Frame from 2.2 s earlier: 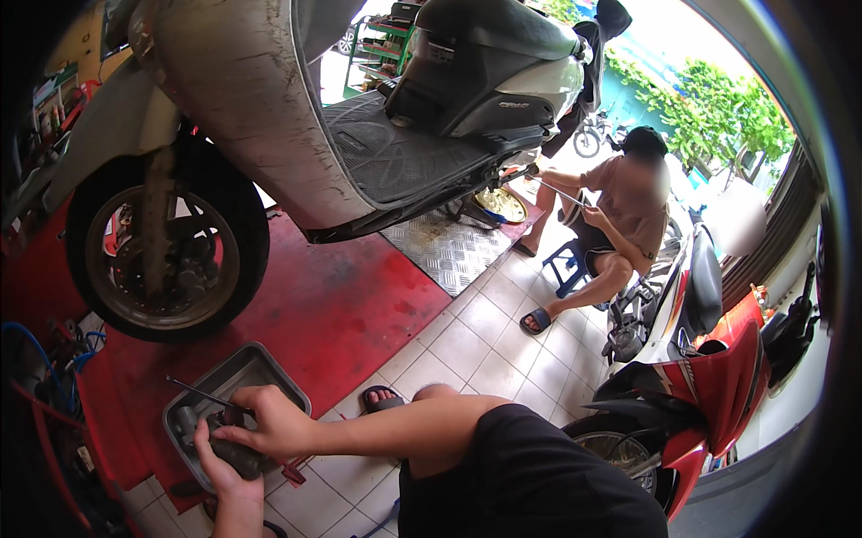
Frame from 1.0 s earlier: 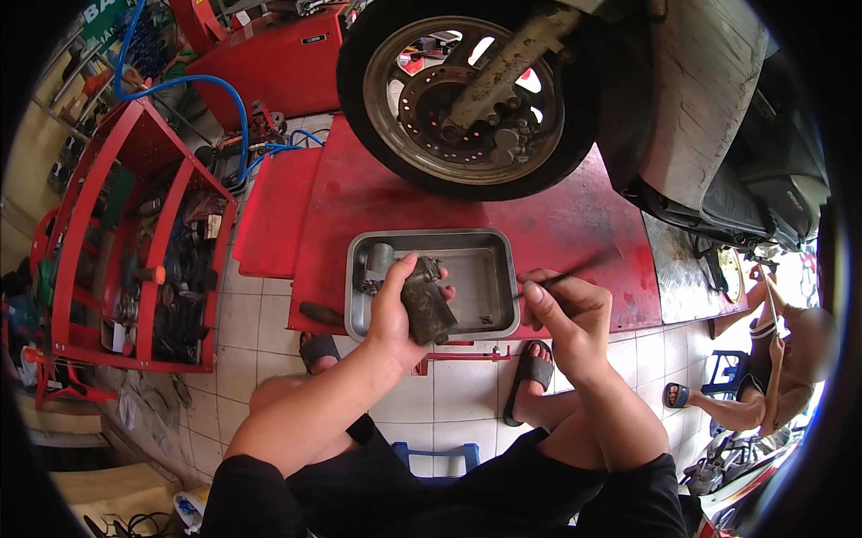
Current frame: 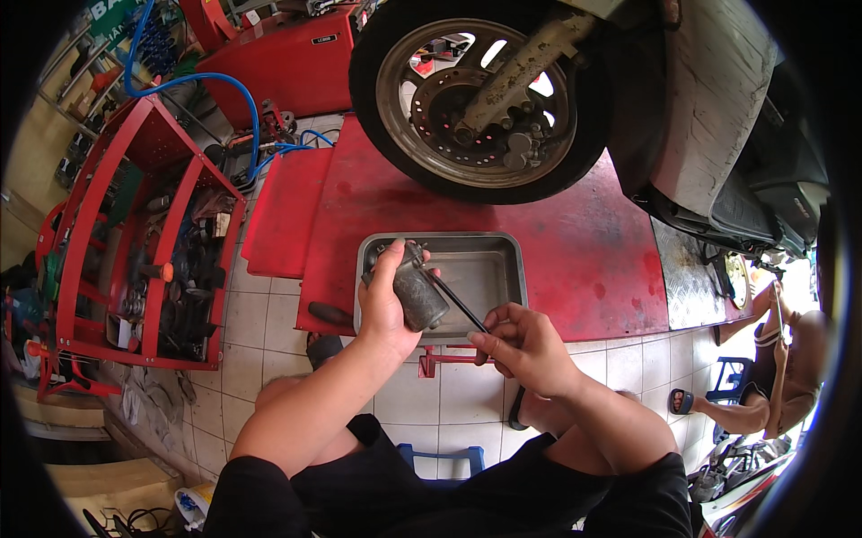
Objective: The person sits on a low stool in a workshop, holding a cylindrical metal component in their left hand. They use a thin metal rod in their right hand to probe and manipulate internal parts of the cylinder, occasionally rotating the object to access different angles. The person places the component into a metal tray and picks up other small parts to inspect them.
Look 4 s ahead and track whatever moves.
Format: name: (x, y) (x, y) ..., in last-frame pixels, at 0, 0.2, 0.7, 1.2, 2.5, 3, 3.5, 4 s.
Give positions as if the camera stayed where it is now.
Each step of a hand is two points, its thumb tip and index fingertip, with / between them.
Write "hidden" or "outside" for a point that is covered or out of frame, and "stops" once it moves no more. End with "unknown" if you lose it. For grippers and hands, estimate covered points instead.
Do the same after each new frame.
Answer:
dark cylindrical starter motor: (416, 289) (418, 292) (423, 292) (424, 294) (430, 298) stops
thin black rod-shaped socket wrench: (477, 323) (479, 324) (476, 329) (477, 331) (474, 341) stops
left hand: (395, 241)/(409, 246) (398, 243)/(410, 247) (405, 246)/(415, 249) (407, 245)/(415, 248) (417, 250)/(427, 254) stops

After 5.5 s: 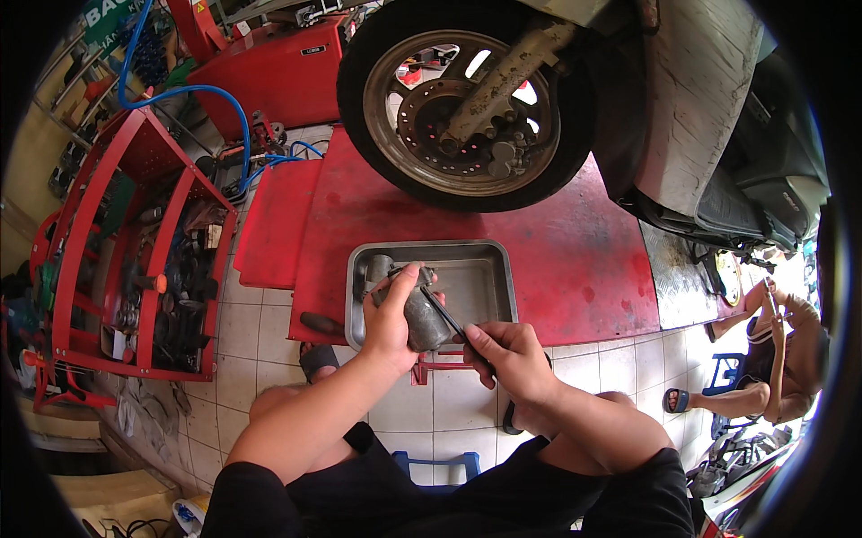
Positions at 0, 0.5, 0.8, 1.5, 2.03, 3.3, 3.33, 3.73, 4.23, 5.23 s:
right hand: (467, 334)/(458, 339) (465, 340)/(458, 338) (466, 341)/(460, 338) (469, 341)/(459, 333) (473, 342)/(452, 358) (474, 338)/(457, 340) (473, 339)/(456, 340) (472, 339)/(449, 353) (474, 340)/(448, 357) (469, 350)/(461, 377)

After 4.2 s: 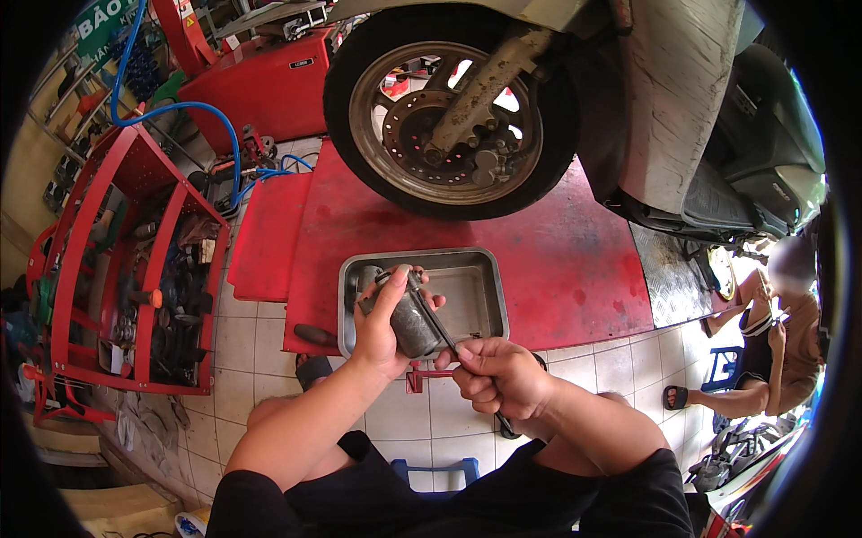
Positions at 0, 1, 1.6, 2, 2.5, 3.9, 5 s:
dark cylindrical starter motor: (412, 320) (414, 325) (384, 299) (368, 269) (398, 292) (442, 315) (443, 315)
thin black rod-shaped socket wrench: (458, 354) (454, 360) (463, 320) (477, 315) (475, 323) (489, 285) (490, 273)
left hand: (401, 272)/(411, 271) (406, 285)/(420, 274) (358, 249)/(384, 257) (320, 239)/(363, 236) (353, 251)/(389, 252) (425, 290)/(423, 280) (414, 286)/(430, 283)
right hand: (463, 347)/(439, 364) (458, 356)/(452, 383) (466, 326)/(462, 341) (485, 329)/(482, 322) (483, 336)/(481, 330) (455, 306)/(464, 300) (471, 303)/(479, 266)

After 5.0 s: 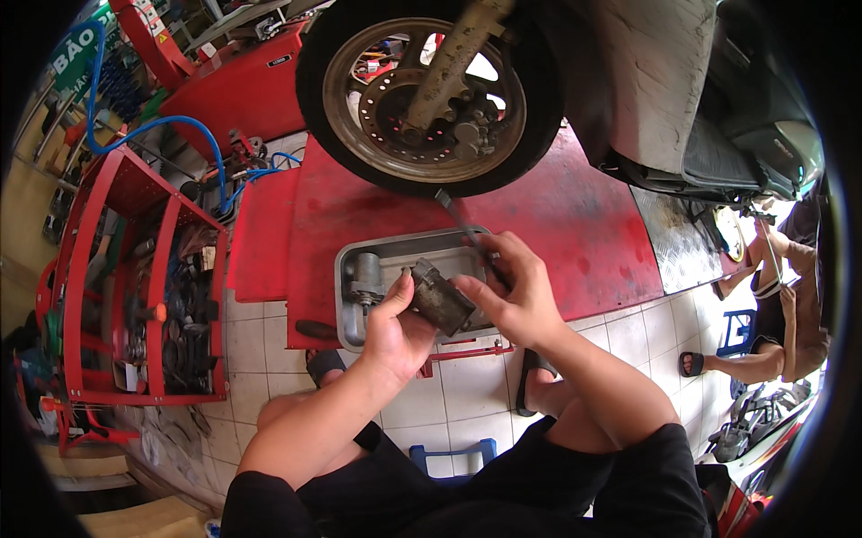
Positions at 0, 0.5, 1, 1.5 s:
dark cylindrical starter motor: (438, 299) (402, 283) stops
thin black rod-shaped socket wrench: (482, 252) (464, 303) (468, 305) (468, 319)
left hand: (406, 272)/(423, 266) (376, 258)/(388, 256) (385, 261)/(388, 251) (383, 261)/(385, 250)
right hand: (465, 285)/(471, 245) (486, 314)/(472, 294) (484, 315)/(474, 298) (470, 326)/(462, 306)

